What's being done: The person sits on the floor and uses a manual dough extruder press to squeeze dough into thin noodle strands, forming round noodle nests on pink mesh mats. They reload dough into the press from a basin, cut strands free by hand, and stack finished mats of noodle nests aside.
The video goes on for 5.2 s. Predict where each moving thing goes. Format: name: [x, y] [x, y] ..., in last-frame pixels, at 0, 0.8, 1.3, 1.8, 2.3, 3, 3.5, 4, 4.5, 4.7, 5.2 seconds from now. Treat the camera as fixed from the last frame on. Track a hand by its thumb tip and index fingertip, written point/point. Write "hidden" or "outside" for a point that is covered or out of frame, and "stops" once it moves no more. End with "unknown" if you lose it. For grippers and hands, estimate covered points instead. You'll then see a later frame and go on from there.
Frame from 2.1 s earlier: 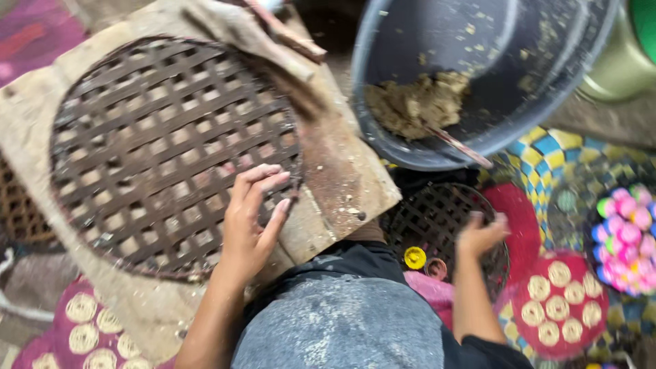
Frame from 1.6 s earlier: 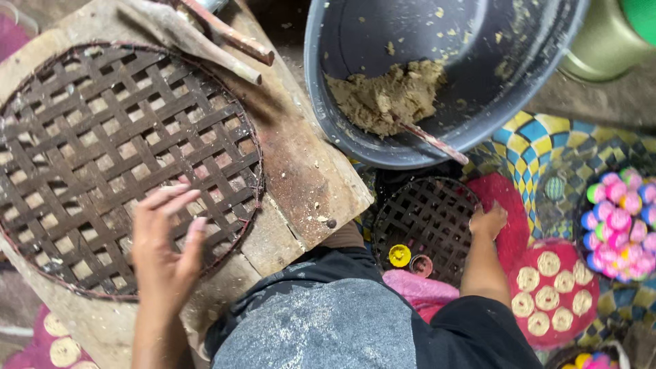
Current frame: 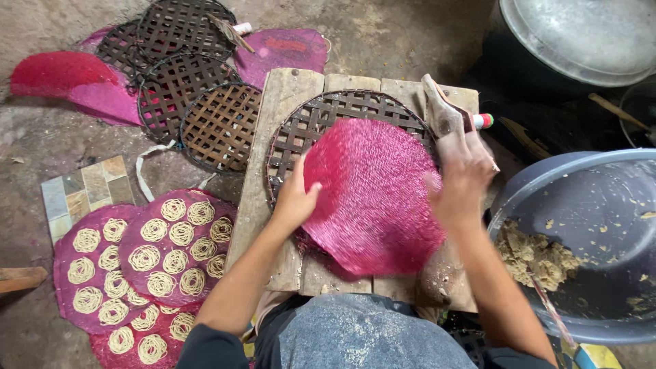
pink mesh mat: [371, 197] [350, 180] stops
wooden dough extruder press: [451, 121] [358, 187] [314, 184] [315, 184] [320, 160] [350, 140] [359, 283] [378, 232] [406, 197] [394, 195] [400, 193]
left hand: [323, 184]/[309, 148] [281, 118]/[307, 105] [241, 138]/[253, 156] [246, 140]/[254, 158] [255, 135]/[286, 136] [300, 186]/[292, 150] [346, 293]/[355, 280] [343, 236]/[362, 234] [402, 216]/[405, 205] [395, 210]/[393, 197] [400, 204]/[395, 177]
right hand: [419, 175]/[441, 143] [408, 192]/[393, 212] [342, 185]/[350, 196] [344, 178]/[360, 201] [352, 162]/[360, 164] [374, 156]/[375, 151] [416, 295]/[406, 267] [472, 284]/[487, 269] [483, 228]/[494, 202] [459, 217]/[472, 203] [417, 224]/[401, 211]

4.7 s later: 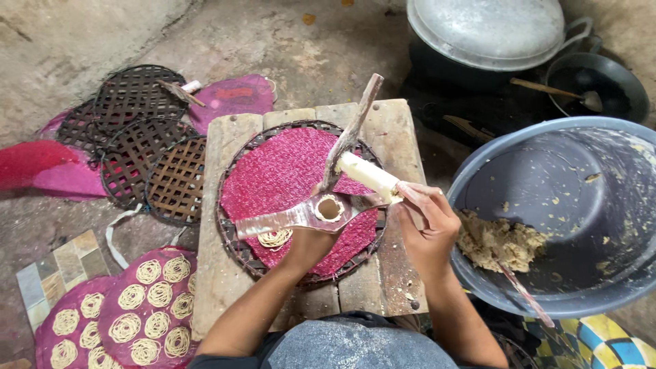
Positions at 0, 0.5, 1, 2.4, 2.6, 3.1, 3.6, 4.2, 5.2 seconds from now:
wooden dough extruder press: [333, 200] [342, 198] [404, 187] [391, 197] [373, 198] [324, 194] [299, 187] [289, 194] [282, 173]
wooden dough spatula: [523, 291] [523, 291] [507, 288] [486, 236] [432, 205] [374, 197] [349, 186] [319, 186] [293, 205]
left hand: [345, 216]/[341, 204] [348, 209]/[337, 184] [418, 211]/[416, 210] [399, 215]/[395, 174] [379, 219]/[374, 182] [335, 206]/[334, 195] [309, 198]/[308, 186] [303, 208]/[292, 178] [291, 179]/[264, 152]
right hand: [397, 207]/[402, 191] [359, 223]/[340, 213] [501, 287]/[512, 292] [499, 244]/[490, 236] [427, 215]/[423, 207] [388, 209]/[372, 187] [375, 189]/[359, 172] [353, 189]/[329, 174] [331, 221]/[319, 200]

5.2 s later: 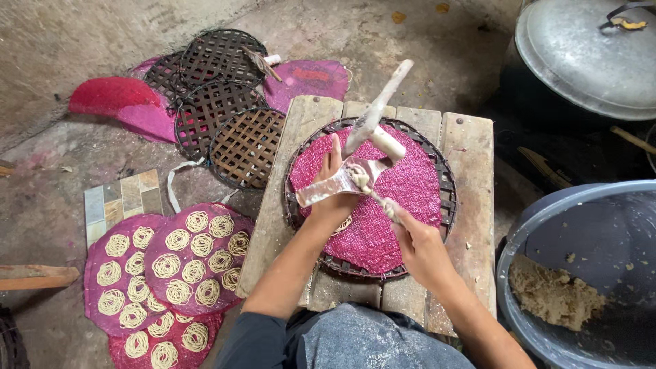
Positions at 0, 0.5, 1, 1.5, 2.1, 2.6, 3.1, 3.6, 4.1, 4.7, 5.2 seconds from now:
wooden dough extruder press: [359, 169] [388, 201] [371, 186] [400, 251] [407, 239] [489, 230] [418, 212] [386, 214] [373, 207] [373, 191] [378, 186]
wooden dough spatula: [390, 208] [455, 239] [425, 265] stops
left hand: [364, 177]/[348, 144] [387, 214]/[379, 169] [373, 213]/[374, 211] [392, 273]/[395, 255] [387, 260]/[394, 242] [300, 148]/[303, 133] [321, 209]/[307, 188] [298, 170]/[322, 160] [301, 165]/[309, 157] [297, 146]/[309, 143] [324, 175]/[339, 185]
right hand: [395, 228]/[389, 205] [421, 228]/[415, 205] [548, 290]/[555, 247] [469, 273]/[453, 222] [456, 283]/[418, 235] [465, 298]/[457, 250] [460, 259]/[410, 240] [439, 224]/[426, 243] [402, 218]/[403, 247] [405, 201]/[420, 223] [410, 202]/[407, 212]

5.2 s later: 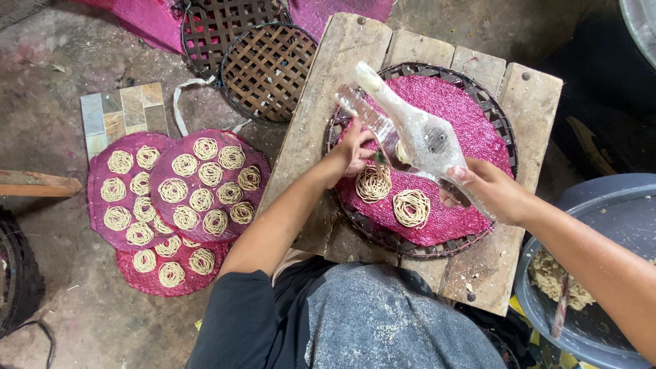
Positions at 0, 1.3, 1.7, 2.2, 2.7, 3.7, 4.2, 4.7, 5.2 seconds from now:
wooden dough extruder press: [420, 144] [388, 106] [405, 94] [425, 89] [427, 91] [432, 64] [439, 65] [437, 124] [438, 135]
left hand: [359, 121]/[370, 134] [295, 32]/[324, 44] [319, 32]/[351, 31] [361, 102]/[364, 99] [339, 10]/[373, 23] outside/[374, 4] [385, 39]/[402, 64] [356, 45]/[392, 51] [359, 69]/[380, 91]
right hand: [456, 168]/[444, 176] [422, 114]/[424, 150] [440, 108]/[448, 109] [455, 109]/[450, 107] [469, 95]/[458, 138] [465, 70]/[465, 83] [465, 77]/[470, 78] [477, 130]/[464, 168] [468, 151]/[462, 162]

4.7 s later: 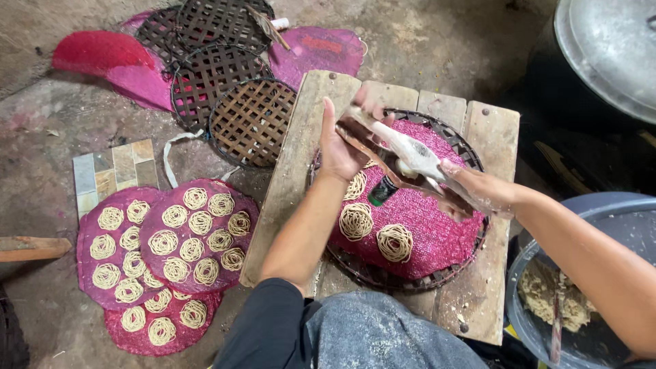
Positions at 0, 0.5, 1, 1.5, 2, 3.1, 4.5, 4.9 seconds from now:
wooden dough extruder press: [408, 162] [411, 171] [415, 164] [423, 155] [460, 158] [412, 328] [550, 234] [566, 230]
wooden dough spatula: [558, 318] [558, 318] [558, 318] [558, 318] [558, 318] [558, 318] [575, 325] [546, 316]
left hand: [326, 100]/[359, 102] [333, 117]/[354, 136] [340, 114]/[358, 127] [379, 139]/[396, 157] [329, 187]/[328, 165] [407, 325]/[432, 310] [548, 266]/[544, 257] [570, 260]/[570, 255]
right hand: [446, 164]/[440, 198] [439, 184]/[437, 193] [445, 176]/[447, 178] [453, 170]/[456, 166] [499, 196]/[469, 194] [470, 360]/[471, 304] [588, 355]/[589, 345] [557, 340]/[554, 335]

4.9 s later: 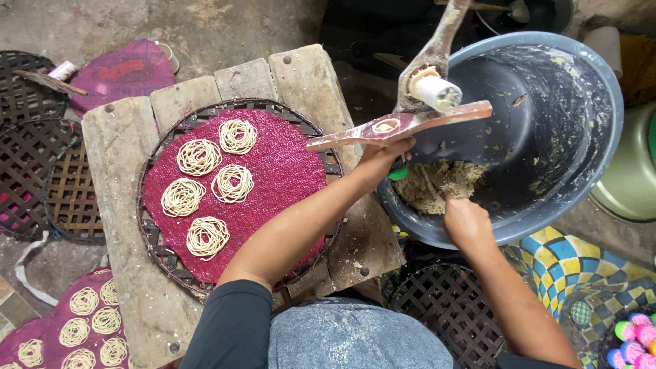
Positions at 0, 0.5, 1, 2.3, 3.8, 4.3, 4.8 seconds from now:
wooden dough extruder press: [398, 118] [397, 111] [309, 144] [231, 189] [216, 169] [228, 159] [198, 172]
wooden dough spatula: [439, 195] [419, 201] [447, 179] [273, 190] [257, 166] [301, 166] [424, 168]
left hand: [413, 142]/[413, 137] [412, 134]/[413, 127] [321, 165]/[317, 132] [240, 201]/[235, 184] [230, 163]/[218, 150] [241, 156]/[229, 140] [223, 180]/[211, 159]
right hand: [454, 209]/[453, 206] [424, 213]/[419, 194] [459, 189]/[439, 176] [297, 199]/[268, 172] [300, 184]/[289, 160] [318, 189]/[306, 164] [427, 194]/[433, 168]

